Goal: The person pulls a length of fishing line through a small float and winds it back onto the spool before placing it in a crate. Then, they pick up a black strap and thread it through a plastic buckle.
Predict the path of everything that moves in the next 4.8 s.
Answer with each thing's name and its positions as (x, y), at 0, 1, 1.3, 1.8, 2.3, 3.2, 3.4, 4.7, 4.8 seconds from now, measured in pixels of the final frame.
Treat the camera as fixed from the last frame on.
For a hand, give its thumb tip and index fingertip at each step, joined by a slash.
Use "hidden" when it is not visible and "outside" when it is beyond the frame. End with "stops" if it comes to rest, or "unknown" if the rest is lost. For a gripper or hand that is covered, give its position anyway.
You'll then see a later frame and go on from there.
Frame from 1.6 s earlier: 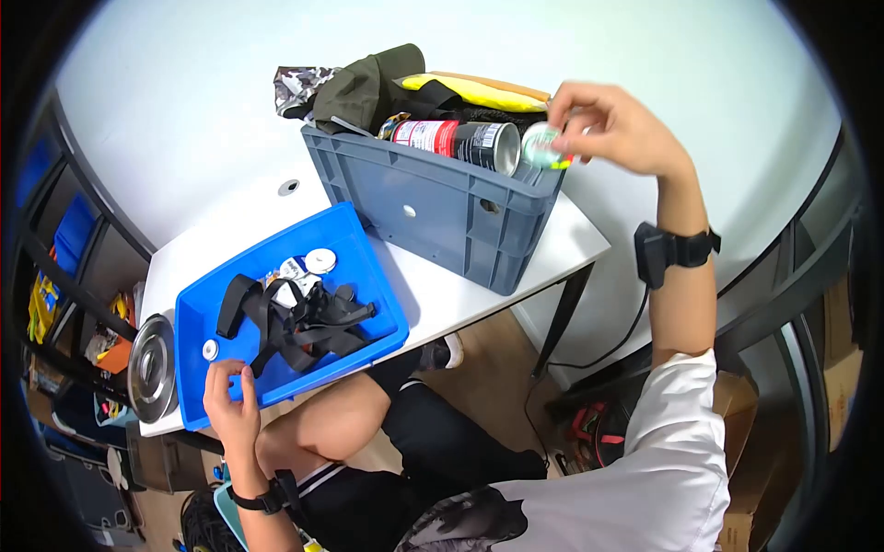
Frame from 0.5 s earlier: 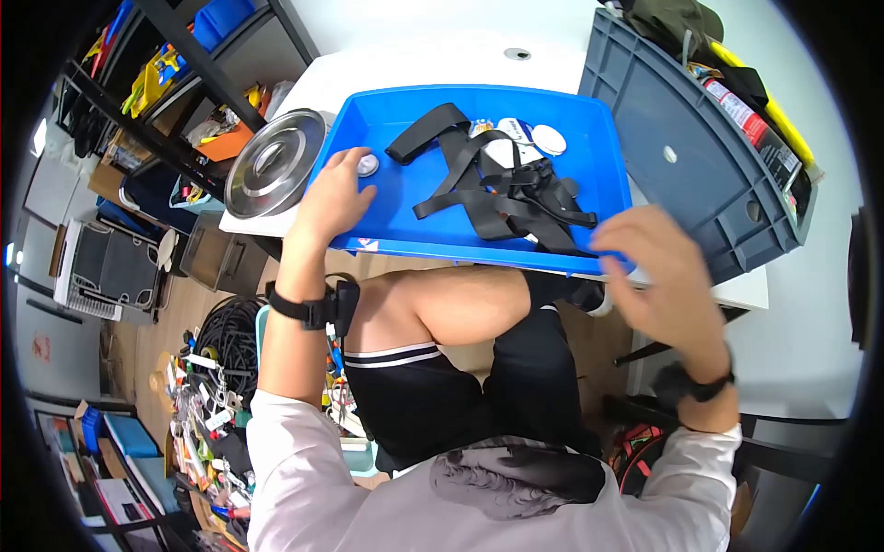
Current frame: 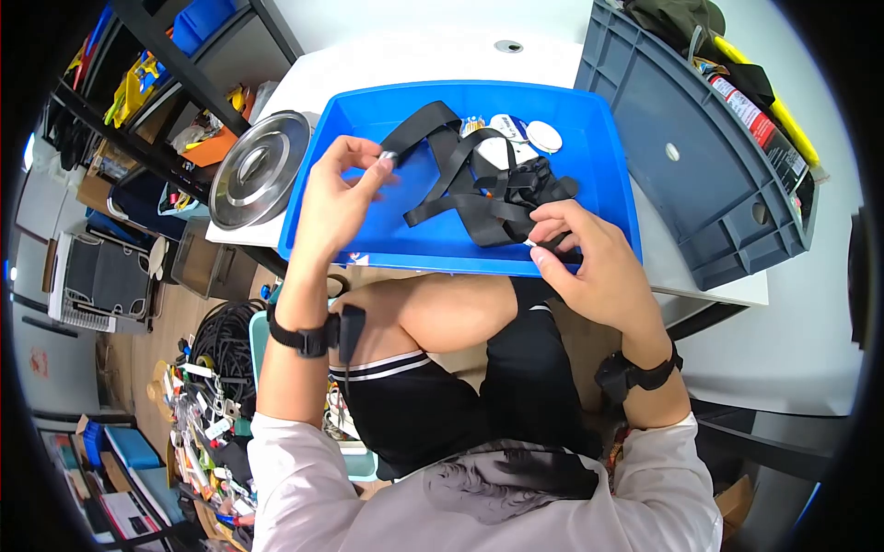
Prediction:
small white spool: (385, 161) (824, 171) (818, 168) hidden hidden hidden hidden hidden hidden
white line spool with yellow float: (544, 137) (544, 137) (544, 137) (544, 137) (541, 135) (542, 122) (514, 126) (442, 163) (441, 162)
line spool with dark blue label: hidden hidden hidden hidden hidden (570, 140) (546, 135) (821, 126) (826, 139)
left hand: (390, 168)/(376, 158) (460, 189)/(458, 179) (458, 183)/(453, 175) (482, 201)/(475, 187) (510, 243)/(494, 219) (507, 239)/(490, 198) (498, 212)/(460, 160) (466, 191)/(459, 186) (472, 201)/(463, 197)
right hand: (538, 254)/(539, 217) (835, 212)/(841, 193) (826, 173)/(828, 179) (835, 172)/(833, 169) (558, 150)/(540, 117) (562, 124)/(546, 94) (542, 137)/(527, 103) unknown

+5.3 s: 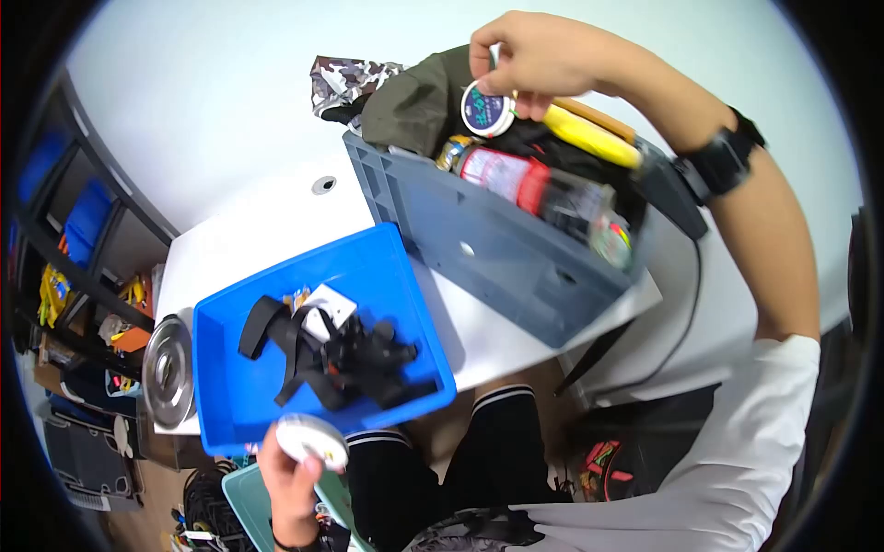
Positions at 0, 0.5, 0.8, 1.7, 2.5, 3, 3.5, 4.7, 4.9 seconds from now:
white line spool with yellow float: (312, 442) (294, 372) (347, 355) (498, 83) hidden hidden hidden hidden hidden
line spool with dark blue label: (488, 108) (463, 128) (461, 138) (461, 138) hidden hidden hidden hidden hidden
white square plate: (329, 310) (329, 310) (329, 310) (329, 310) (329, 310) (329, 310) (315, 306) (265, 538) (240, 506)
long wide black strap: (325, 362) (325, 362) (325, 362) (325, 362) (325, 362) (290, 362) (277, 370) stops
left hand: (315, 461)/(310, 429) (291, 373)/(299, 370) (346, 364)/(346, 350) (548, 116)/(506, 100) (260, 350)/(240, 312) (253, 365)/(251, 344) (195, 402)/(183, 371) (259, 542)/(262, 548) (240, 515)/(248, 520)
right hand: (487, 92)/(487, 88) (460, 98)/(475, 101) (472, 90)/(468, 84) (514, 70)/(501, 66) (502, 88)/(487, 89) (312, 271)/(313, 264) (315, 334)/(315, 287) (324, 322)/(332, 290) (301, 320)/(322, 288)

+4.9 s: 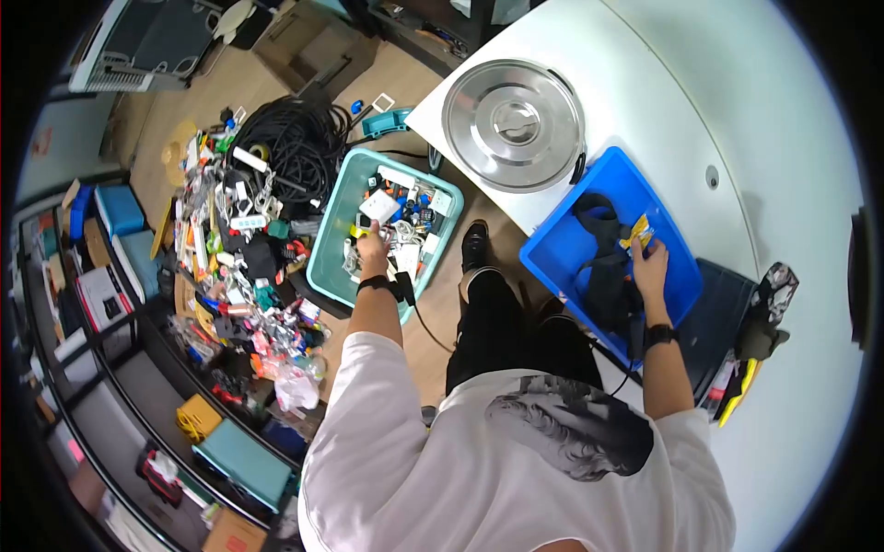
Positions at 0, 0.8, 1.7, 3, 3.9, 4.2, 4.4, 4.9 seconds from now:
small yellow packet: (638, 235) (731, 346) (775, 406) (785, 368) hidden hidden hidden hidden
small black clip: hidden hidden hidden (667, 250) (761, 358) hidden hidden hidden
small round black piece: (648, 307) (648, 307) (648, 307) (648, 307) (648, 307) (648, 307) (653, 310) (668, 317)
left hand: (377, 221)/(375, 226) (715, 353)/(709, 338) (738, 410)/(759, 396) (664, 256)/(666, 235) (623, 313)/(638, 288) (633, 311)/(647, 284) (648, 324)/(662, 306) (669, 325)/(674, 313)
right hand: (634, 242)/(654, 241) (720, 358)/(718, 351) (769, 406)/(773, 402) (740, 420)/(742, 412) (762, 356)/(765, 356) (756, 351)/(759, 348) (750, 350)/(758, 344) (750, 388)/(760, 375)

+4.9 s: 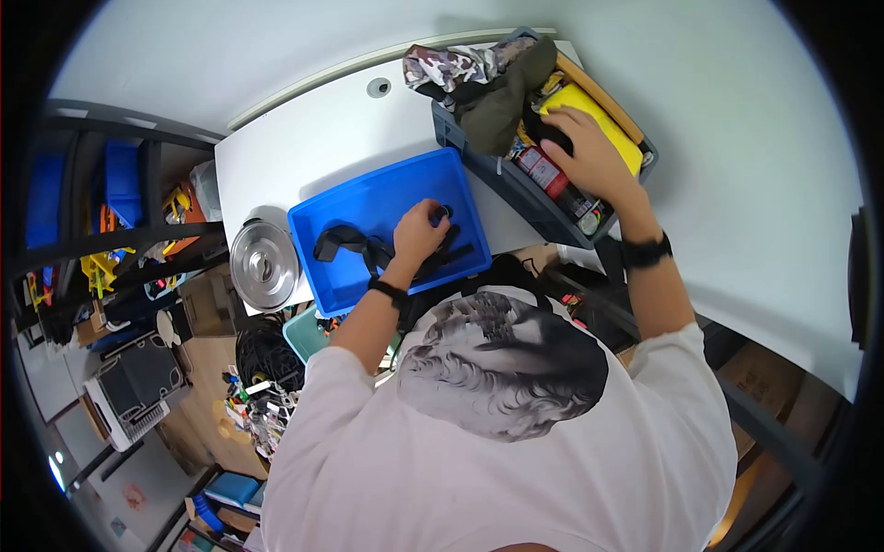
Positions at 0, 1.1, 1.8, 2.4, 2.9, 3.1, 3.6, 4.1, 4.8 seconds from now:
wristwatch with black band: (460, 251) (460, 251) (449, 258) (446, 252) (369, 243) (388, 241) (525, 194) (539, 140) hidden
long wide black strap: (370, 248) (374, 247) (333, 249) (340, 251) (331, 244) stops
left hand: (444, 219)/(441, 205) (428, 280)/(430, 231) (322, 252)/(307, 245) (333, 266)/(316, 251) (374, 260)/(363, 240) (364, 249)/(371, 241) (500, 203)/(502, 186) (420, 232)/(411, 214) (408, 233)/(399, 228)
right hand: (546, 145)/(547, 117) (529, 139)/(523, 130) (445, 249)/(439, 231) (449, 259)/(446, 249) (370, 259)/(369, 257) (399, 256)/(398, 246) (557, 211)/(562, 201) (540, 145)/(541, 133) (547, 189)/(542, 169)

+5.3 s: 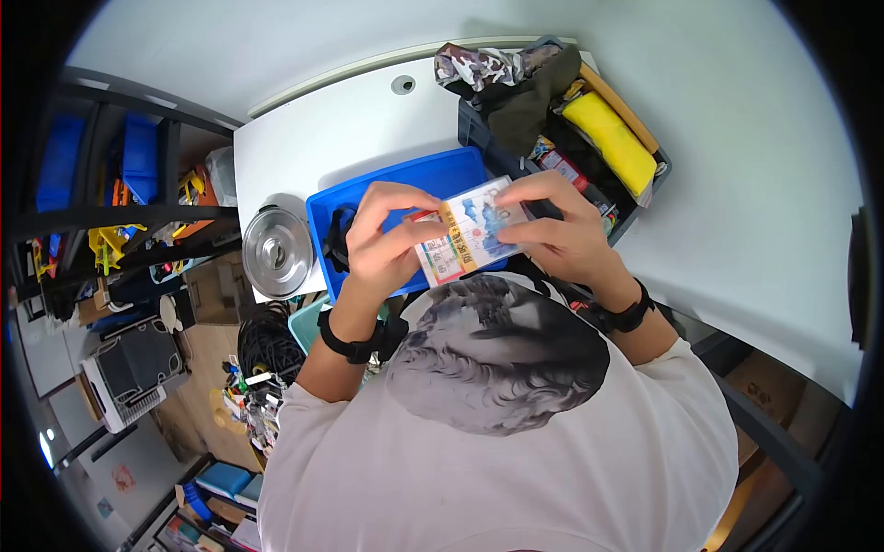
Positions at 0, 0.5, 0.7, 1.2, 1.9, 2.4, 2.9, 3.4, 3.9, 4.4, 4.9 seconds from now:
flat packet with orange header: (467, 230) (493, 225) (582, 107) (572, 93) hidden hidden hidden hidden hidden hidden hidden
long wide black strap: (341, 237) (341, 237) (341, 237) (365, 245) (348, 238) (236, 272) (217, 321) (213, 332) (248, 363) (207, 332) (307, 284)
left hand: (437, 227)/(442, 225) (482, 216)/(487, 212) (447, 197)/(437, 157) (368, 251)/(344, 239) (346, 236)/(324, 202) (119, 378)/(110, 349) (79, 467)/(70, 445) (95, 498)/(84, 479) (118, 534)/(112, 525) (110, 454)/(112, 434) (310, 295)/(301, 280)
right hand: (511, 244)/(502, 236) (529, 218)/(523, 189) (611, 110)/(612, 102) (592, 97)/(584, 83) (383, 250)/(357, 200) (407, 224)/(417, 214) (425, 192)/(416, 177) (396, 215)/(390, 194) (391, 228)/(386, 223) (340, 232)/(346, 248) (333, 283)/(349, 285)

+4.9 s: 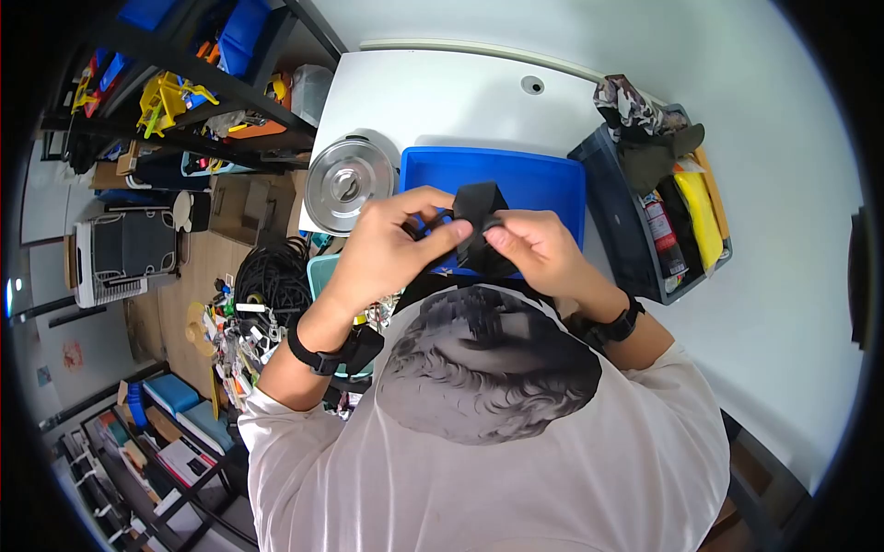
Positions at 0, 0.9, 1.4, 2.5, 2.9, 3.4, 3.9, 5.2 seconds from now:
long wide black strap: (477, 221) (377, 189) (477, 143) (783, 261) (796, 236) (734, 210) (708, 186) (688, 175)
thin black strap with buckle: (495, 205) (495, 205) (495, 205) (495, 205) (495, 205) (495, 205) hidden (593, 184)
left hand: (467, 234)/(453, 215) (318, 155)/(339, 173) (280, 199)/(293, 207) (750, 278)/(771, 235) (796, 184)/(805, 180) (675, 182)/(678, 180) (659, 207)/(684, 172) (526, 207)/(522, 188)
right hand: (489, 233)/(493, 242) (411, 233)/(410, 197) (517, 152)/(499, 146) (744, 277)/(762, 271) (718, 259)/(712, 244) (728, 222)/(734, 196) (683, 184)/(686, 178) (634, 249)/(633, 212)

